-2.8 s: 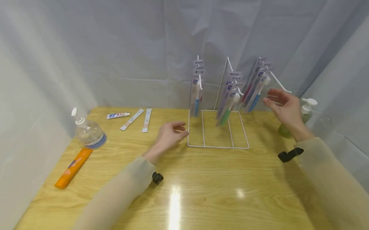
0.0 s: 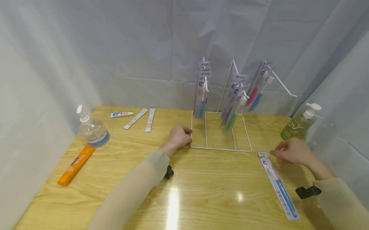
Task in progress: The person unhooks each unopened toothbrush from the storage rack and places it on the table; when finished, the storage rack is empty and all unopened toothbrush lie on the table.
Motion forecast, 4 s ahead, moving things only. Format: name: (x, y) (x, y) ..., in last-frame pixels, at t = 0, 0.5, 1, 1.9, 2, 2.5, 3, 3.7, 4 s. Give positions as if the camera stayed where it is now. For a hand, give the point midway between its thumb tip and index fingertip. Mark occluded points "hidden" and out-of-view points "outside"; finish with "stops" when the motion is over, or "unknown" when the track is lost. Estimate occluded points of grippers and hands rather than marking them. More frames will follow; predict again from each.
packaged blue toothbrush: (260, 91) (260, 92) (266, 91) (268, 162) (266, 170) (262, 186) stops
right hand: (263, 146) (255, 89) (258, 90) (257, 151) (254, 157) (249, 173) (255, 173) (255, 93) unknown

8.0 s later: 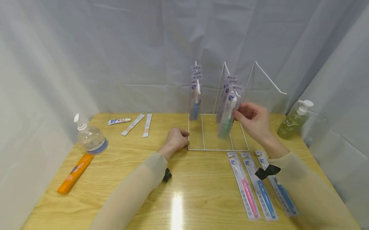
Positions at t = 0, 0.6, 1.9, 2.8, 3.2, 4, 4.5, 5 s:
packaged green toothbrush: (231, 112) (235, 148) (225, 187) stops
packaged purple toothbrush: hidden (226, 105) (226, 105) (227, 104) (227, 105) (222, 152) (210, 188) (210, 186)
left hand: (183, 138) (183, 138) (184, 138) (218, 107) (221, 106) (215, 146) (203, 176) (203, 175)
right hand: (228, 112) (232, 139) (226, 157) (237, 135) stops

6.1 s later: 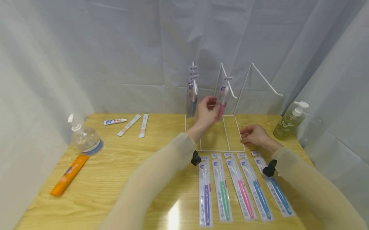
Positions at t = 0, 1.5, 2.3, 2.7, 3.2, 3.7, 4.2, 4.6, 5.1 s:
packaged pink toothbrush: (223, 100) (186, 185) (187, 187) stops
packaged blue toothbrush: (193, 100) (193, 100) (193, 100) (193, 100) (197, 99) (203, 122) (172, 175) (171, 185) (170, 186)
left hand: (213, 103) (181, 176) (175, 167) (176, 110) (192, 100) (196, 118) (170, 161) (168, 172) (165, 158)

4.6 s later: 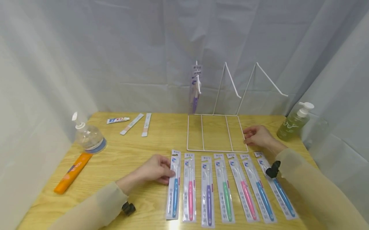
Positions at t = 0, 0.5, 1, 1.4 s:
left hand: (170, 171) (168, 158) (186, 100) unknown

